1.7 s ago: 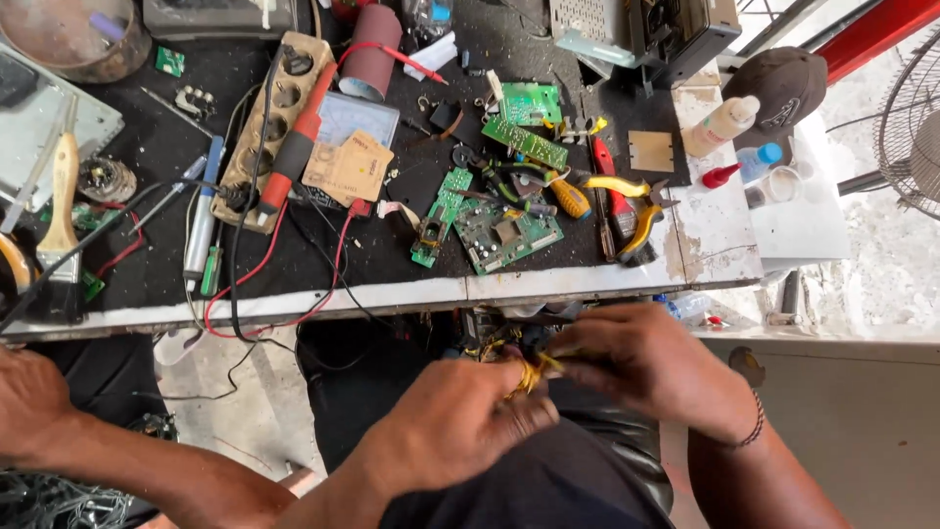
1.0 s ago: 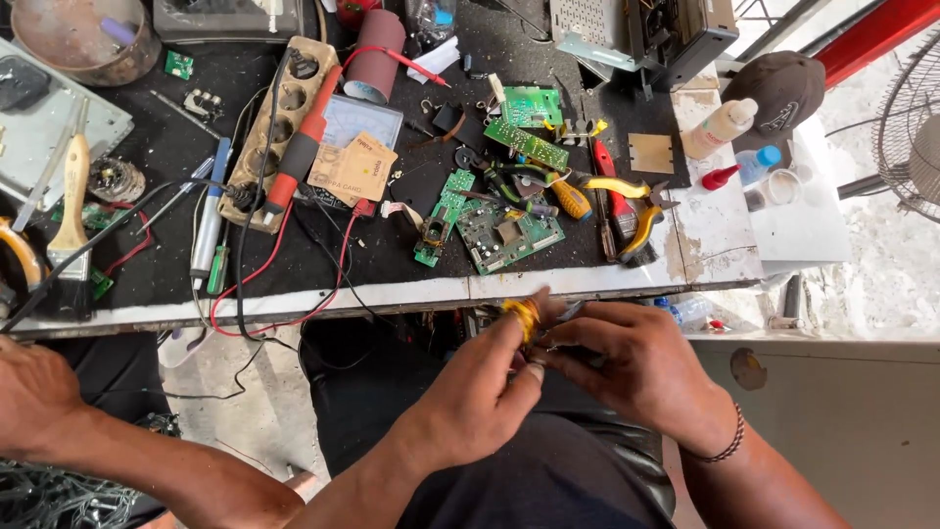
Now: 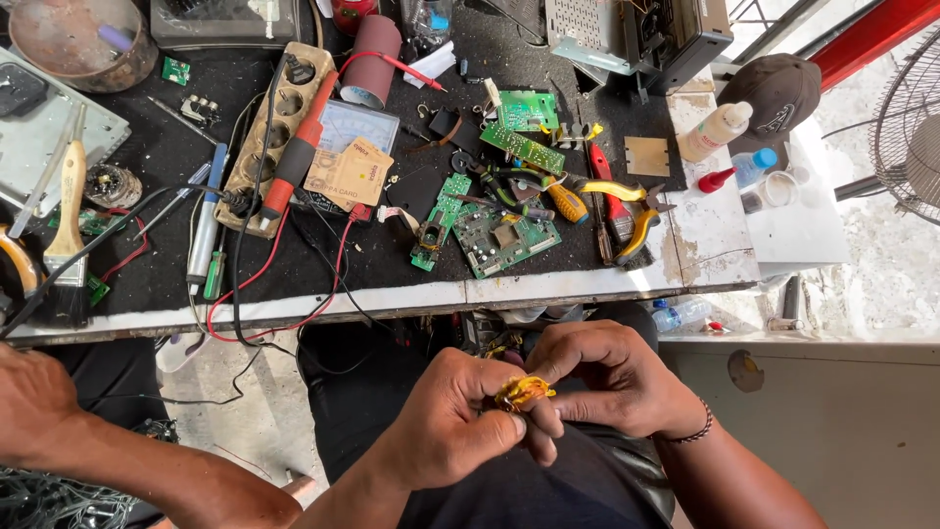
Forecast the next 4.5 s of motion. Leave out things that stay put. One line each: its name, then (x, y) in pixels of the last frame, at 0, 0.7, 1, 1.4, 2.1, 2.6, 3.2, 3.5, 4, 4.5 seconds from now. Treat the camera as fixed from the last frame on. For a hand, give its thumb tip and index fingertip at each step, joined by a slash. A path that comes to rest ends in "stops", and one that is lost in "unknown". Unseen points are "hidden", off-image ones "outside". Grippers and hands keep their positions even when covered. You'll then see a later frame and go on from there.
yellow coil of wire and tape: (524, 392) (512, 358) (507, 353) (519, 361) (524, 308) (632, 17) hidden hidden hidden hidden
small transformer with yellow tape: (430, 238) (430, 238) (430, 238) (430, 238) (430, 238) (430, 238) (430, 238) (419, 218) (450, 238) (426, 256)
left hand: (519, 423)/(555, 431) (504, 381)/(533, 397) (502, 375)/(524, 390) (519, 383)/(542, 386) (528, 308)/(523, 283) (476, 276)/(470, 248) (441, 259)/(408, 215) (432, 245)/(409, 218) (476, 271)/(457, 232) (450, 283)/(430, 251)
right hand: (553, 413)/(538, 391) (536, 366)/(522, 358) (546, 370)/(515, 330) (521, 396)/(532, 356) (536, 334)/(534, 286) (666, 38)/(669, 6) (583, 246)/(582, 221) (558, 266)/(559, 237) (537, 264)/(541, 238) (568, 234)/(565, 202)

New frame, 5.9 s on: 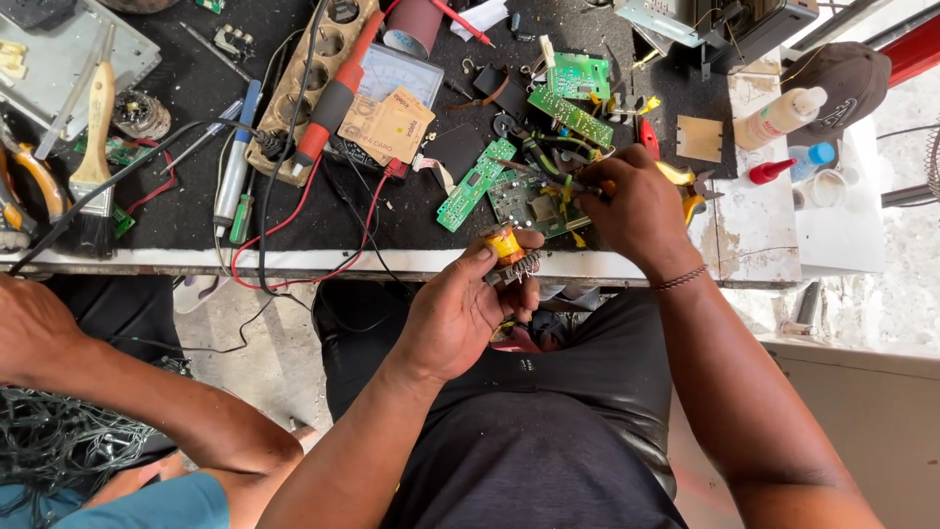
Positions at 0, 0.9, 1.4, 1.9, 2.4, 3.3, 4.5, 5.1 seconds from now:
small transformer with yellow tape: (507, 253) (514, 256) (532, 263) (532, 271) (534, 267) (545, 271) (557, 273) (544, 260)
clear-handled screwdriver: (566, 184) (716, 206) (627, 313) (600, 325) (557, 318) (562, 319) (584, 325) hidden
left hand: (486, 251)/(536, 229) (495, 263)/(531, 249) (509, 254)/(535, 283) (518, 261)/(538, 286) (515, 262)/(540, 273) (525, 264)/(553, 274) (533, 274)/(570, 267) (524, 277)/(543, 250)
right hand: (581, 199)/(583, 178) (728, 221)/(731, 204) (641, 338)/(639, 303) (615, 351)/(595, 316) (573, 341)/(553, 278) (587, 344)/(554, 280) (594, 354)/(572, 281) (571, 333)/(548, 276)

